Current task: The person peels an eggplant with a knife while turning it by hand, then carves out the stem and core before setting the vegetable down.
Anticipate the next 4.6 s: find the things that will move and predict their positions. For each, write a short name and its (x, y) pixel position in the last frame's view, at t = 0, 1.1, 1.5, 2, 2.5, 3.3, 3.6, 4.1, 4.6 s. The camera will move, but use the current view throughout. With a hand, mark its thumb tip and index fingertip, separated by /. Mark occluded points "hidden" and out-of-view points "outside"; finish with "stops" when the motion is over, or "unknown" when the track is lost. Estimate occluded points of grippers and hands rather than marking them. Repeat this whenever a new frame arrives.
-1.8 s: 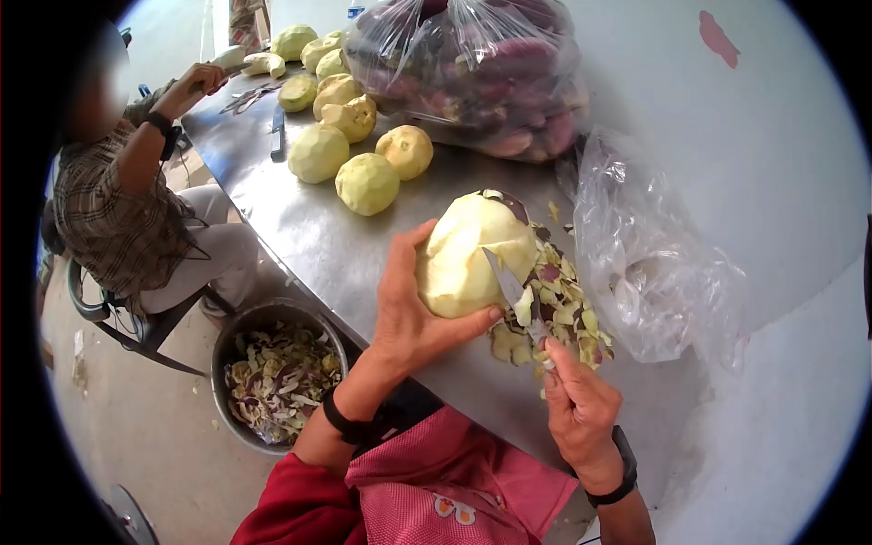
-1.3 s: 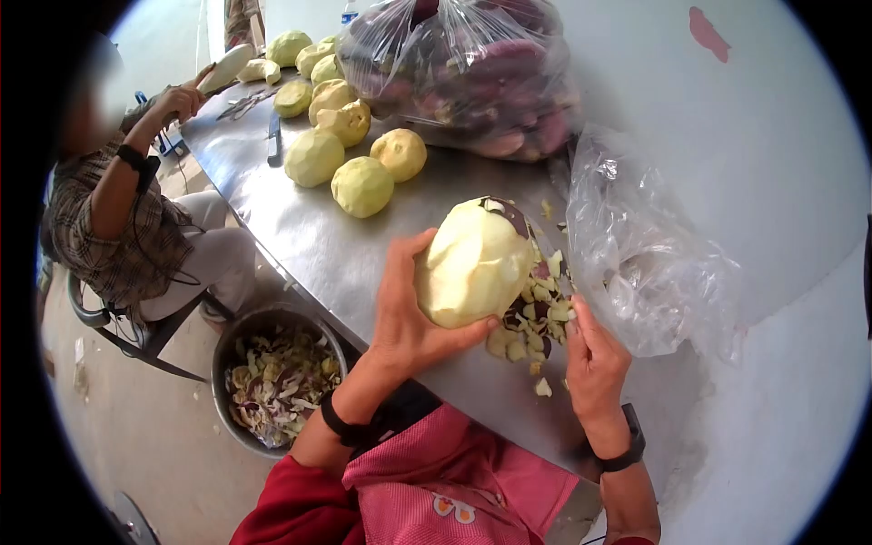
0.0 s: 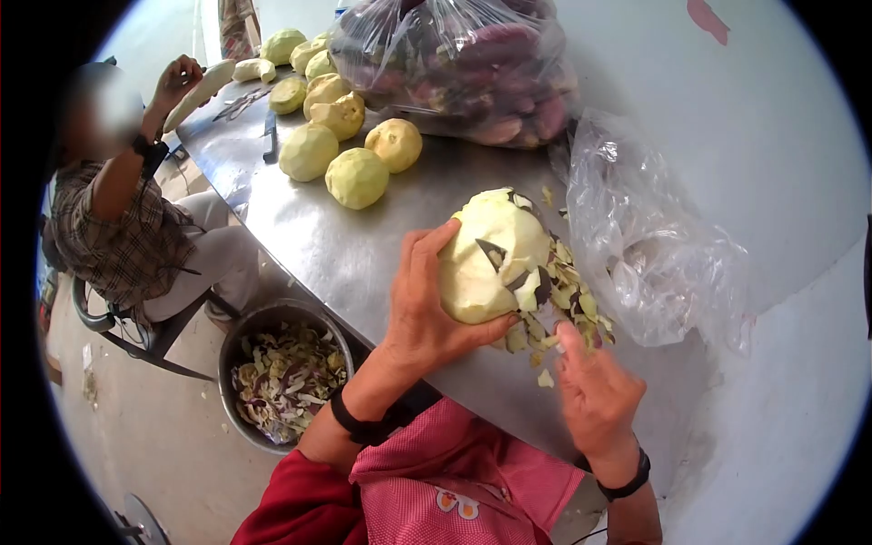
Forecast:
large peeled eggplant: (493, 256) (449, 233) (456, 237) (464, 243) (463, 244) (453, 238) (453, 243) (443, 232) (447, 237)
paring knife: (529, 293) (496, 261) (547, 251) (531, 257) (558, 246) (536, 255) (521, 250) (547, 260) (522, 282)
left hand: (499, 308)/(458, 215) (463, 273)/(402, 189) (466, 286)/(412, 194) (477, 289)/(416, 194) (460, 286)/(408, 190) (461, 281)/(413, 183) (468, 259)/(421, 185) (425, 199)/(413, 164) (398, 206)/(413, 186)
right hand: (556, 364)/(556, 328) (540, 331)/(533, 296) (560, 299)/(562, 265) (549, 317)/(552, 284) (569, 304)/(581, 271) (558, 312)/(564, 274) (545, 317)/(546, 279) (565, 312)/(565, 282) (549, 333)/(551, 297)

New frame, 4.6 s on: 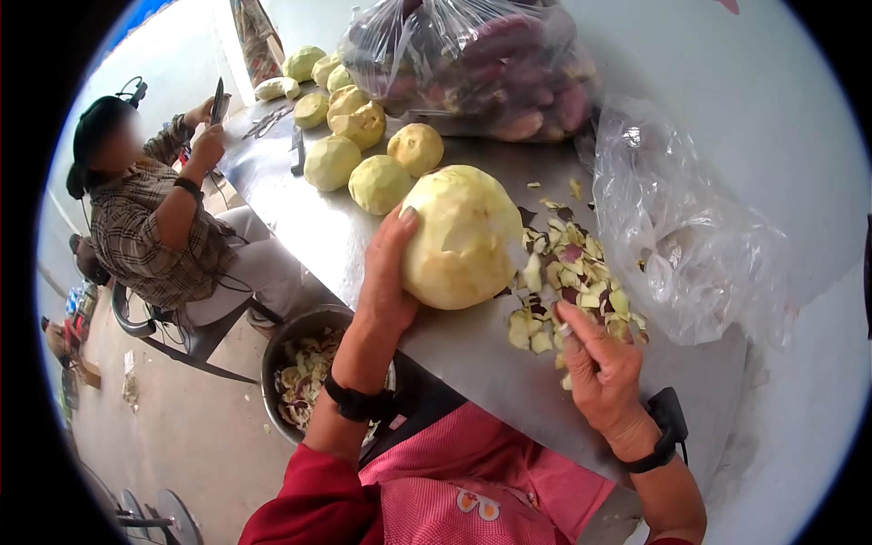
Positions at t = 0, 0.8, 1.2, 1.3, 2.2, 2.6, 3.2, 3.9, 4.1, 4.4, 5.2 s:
large peeled eggplant: (462, 237) (460, 237) (462, 238) (459, 237) (460, 238) (466, 240) (462, 239) (466, 236) (474, 241) (476, 236) (483, 239)
paring knife: (535, 279) (536, 278) (543, 283) (510, 295) (530, 278) (540, 259) (562, 258) (505, 289) (511, 296) (514, 276) (509, 285)
left hand: (406, 209)/(426, 188) (411, 209)/(422, 188) (407, 210)/(425, 192) (407, 209)/(425, 193) (412, 208)/(425, 193) (416, 208)/(428, 189) (408, 213)/(425, 193) (416, 209)/(432, 191) (418, 211)/(437, 195) (487, 270)/(455, 196) (496, 278)/(454, 198)
right hand: (567, 333)/(567, 295) (557, 333)/(556, 295) (571, 339)/(565, 306) (555, 349)/(550, 316) (557, 343)/(552, 307) (583, 318)/(569, 284) (598, 315)/(577, 296) (547, 348)/(540, 315) (545, 347)/(538, 312) (549, 340)/(541, 301) (563, 338)/(552, 307)

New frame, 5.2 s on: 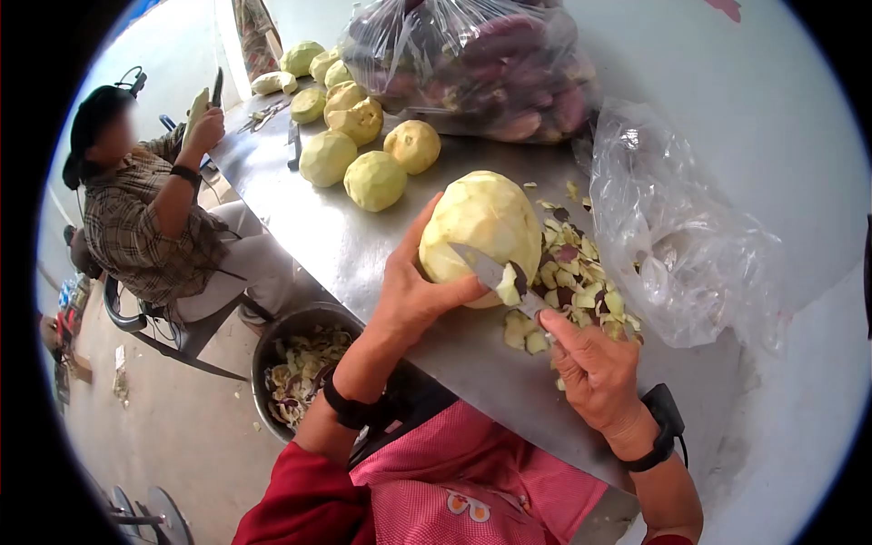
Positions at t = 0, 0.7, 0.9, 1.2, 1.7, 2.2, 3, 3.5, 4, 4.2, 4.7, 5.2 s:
large peeled eggplant: (481, 237) (482, 238) (483, 238) (482, 238) (486, 243) (486, 247) (474, 253) (474, 251) (474, 249) (477, 245) (473, 242) (470, 240)
paring knife: (505, 283) (515, 266) (515, 267) (511, 260) (575, 256) (573, 261) (559, 277) (554, 270) (556, 278) (554, 275) (562, 272) (567, 260)
right hand: (560, 338)/(549, 306) (558, 328)/(545, 291) (561, 327)/(549, 291) (561, 321)/(548, 287) (598, 298)/(597, 269) (595, 315)/(592, 284) (597, 325)/(592, 294) (581, 326)/(581, 290) (599, 323)/(586, 299) (589, 325)/(581, 298) (601, 321)/(594, 288) (620, 300)/(602, 271)

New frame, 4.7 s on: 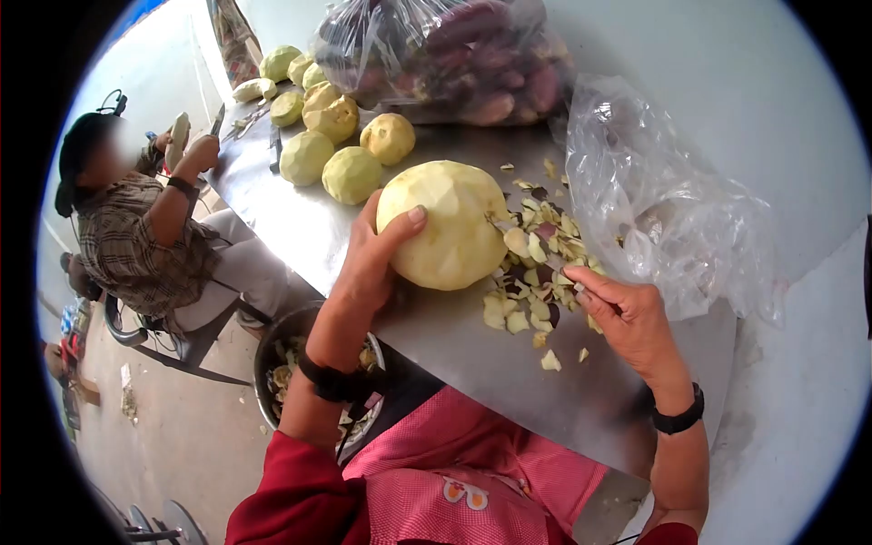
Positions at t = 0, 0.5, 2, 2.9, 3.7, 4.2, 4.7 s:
paring knife: (537, 249) (541, 236) (557, 244) (548, 253) (531, 271) (557, 247) (527, 260)
left hand: (419, 204)/(419, 183) (409, 185)/(436, 189) (417, 204)/(440, 178) (403, 212)/(436, 181) (432, 214)/(433, 172) (422, 211)/(413, 178) (433, 227)/(411, 184)
right hand: (582, 296)/(571, 263) (600, 274)/(576, 244) (620, 269)/(609, 246) (617, 274)/(602, 259) (569, 328)/(562, 301) (591, 309)/(585, 277) (557, 323)/(551, 288)

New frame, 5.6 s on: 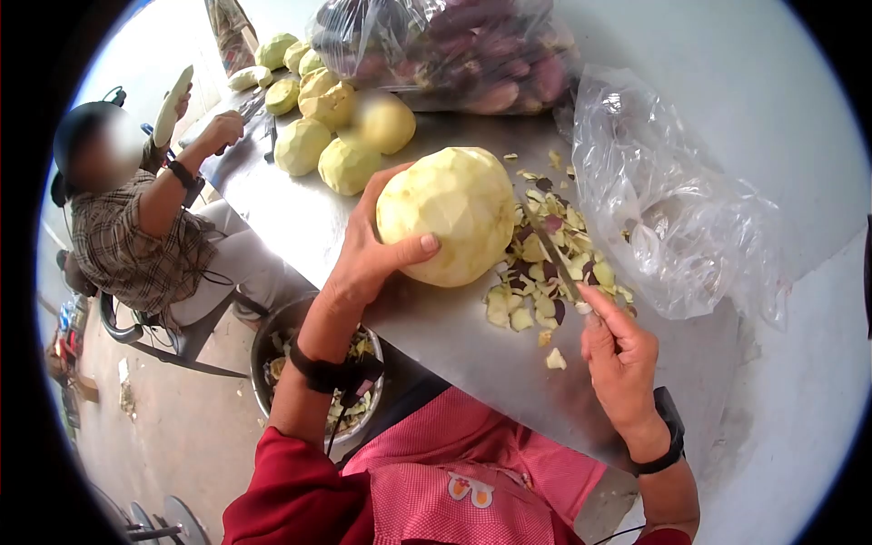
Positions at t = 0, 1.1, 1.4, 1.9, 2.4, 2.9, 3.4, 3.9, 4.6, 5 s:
large peeled eggplant: (447, 215) (446, 218) (445, 216) (437, 219) (437, 227) (438, 227) (423, 212) (423, 211) (454, 239) (420, 229)
paring knife: (556, 259) (561, 260) (541, 280) (522, 266) (535, 240) (529, 275) (526, 269) (524, 268) (518, 275) (573, 253)
left hand: (439, 237)/(418, 166) (424, 226)/(413, 170) (418, 219)/(410, 171) (385, 189)/(414, 180) (386, 187)/(420, 183) (379, 185)/(417, 183) (350, 170)/(405, 163) (336, 174)/(408, 161) (364, 200)/(440, 188) (320, 196)/(397, 173)
right hand: (585, 315)/(579, 284) (589, 317)/(581, 289) (566, 331)/(563, 297) (557, 332)/(553, 291) (571, 300)/(562, 265) (579, 318)/(571, 288) (573, 316)/(557, 291) (561, 325)/(559, 289) (556, 336)/(551, 302) (587, 303)/(590, 268)

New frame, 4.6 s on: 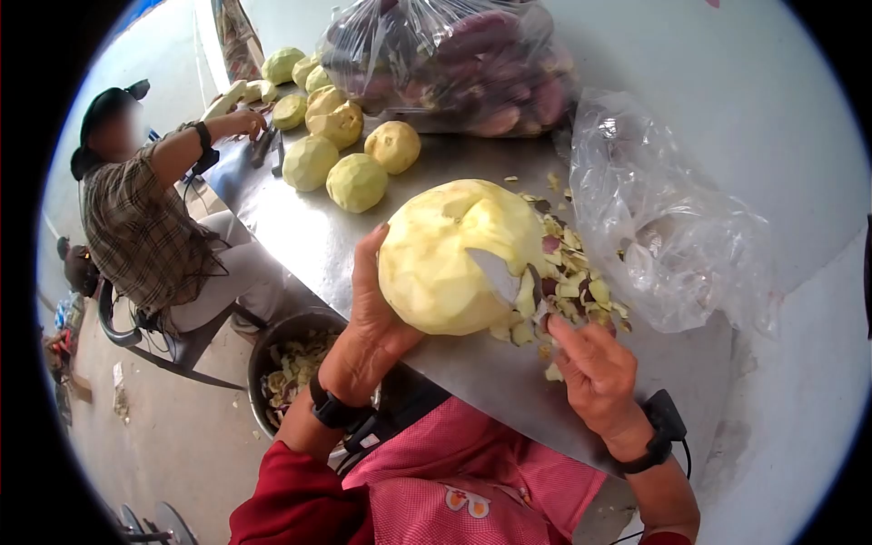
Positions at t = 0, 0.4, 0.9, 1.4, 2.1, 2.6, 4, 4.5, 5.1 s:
large peeled eggplant: (459, 256) (428, 246) (451, 240) (473, 272) (485, 261) (464, 255) (480, 235) (478, 237) (473, 238)
paring knife: (519, 290) (570, 270) (586, 265) (556, 270) (501, 309) (578, 267) (508, 261) (553, 243) (504, 267)
left hand: (376, 217)/(446, 208) (336, 210)/(407, 192) (445, 298)/(404, 190) (463, 345)/(441, 215) (483, 320)/(447, 199) (471, 314)/(435, 194) (493, 280)/(447, 182) (487, 286)/(447, 190) (487, 287)/(445, 189)
right hand: (555, 348)/(550, 314) (583, 317)/(586, 284) (587, 316)/(588, 281) (579, 331)/(578, 293) (550, 366)/(543, 335) (592, 316)/(584, 288) (551, 324)/(539, 287) (571, 305)/(565, 265) (552, 328)/(539, 292)

